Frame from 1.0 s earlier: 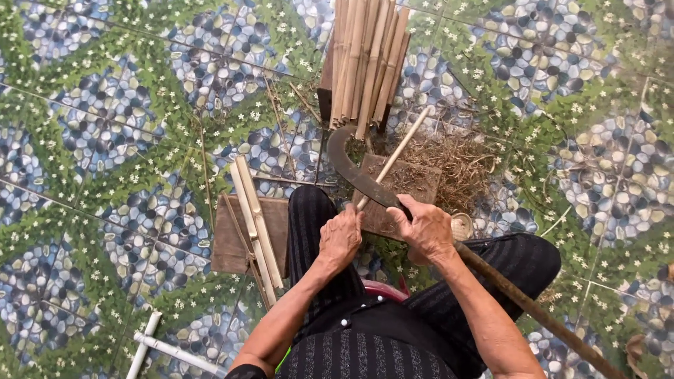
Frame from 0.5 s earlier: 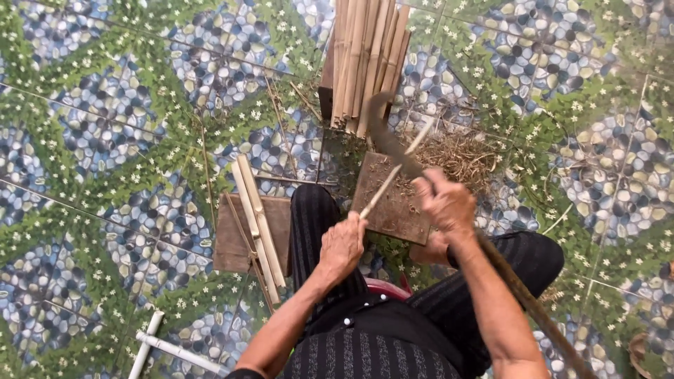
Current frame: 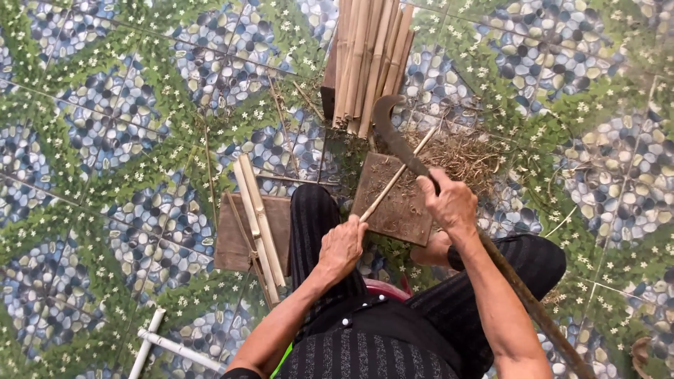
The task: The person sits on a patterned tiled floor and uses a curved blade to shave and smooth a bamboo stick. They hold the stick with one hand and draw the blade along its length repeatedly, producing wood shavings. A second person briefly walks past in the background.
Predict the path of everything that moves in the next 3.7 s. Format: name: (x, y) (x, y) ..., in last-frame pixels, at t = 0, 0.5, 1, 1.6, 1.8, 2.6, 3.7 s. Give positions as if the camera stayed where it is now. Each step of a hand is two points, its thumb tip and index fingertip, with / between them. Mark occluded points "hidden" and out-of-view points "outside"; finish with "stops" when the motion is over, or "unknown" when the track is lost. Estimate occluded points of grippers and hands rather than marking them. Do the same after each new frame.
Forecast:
long-handled curved blade: (485, 241) (489, 238) (468, 259) (487, 231) (474, 258) (476, 254) (467, 264)
split bamboo stick: (373, 206) (369, 212) (373, 204) (360, 217) (368, 210) (367, 209) (373, 200)
left hand: (365, 224)/(355, 233) (361, 229)/(352, 237) (366, 219)/(371, 239) (351, 239)/(357, 245) (357, 228)/(364, 233) (352, 228)/(352, 244) (358, 225)/(360, 241)
right hand: (417, 181)/(424, 178) (422, 176)/(429, 179) (393, 211)/(398, 201) (449, 163)/(453, 164) (403, 203)/(408, 195) (407, 195)/(414, 188) (389, 218)/(396, 208)

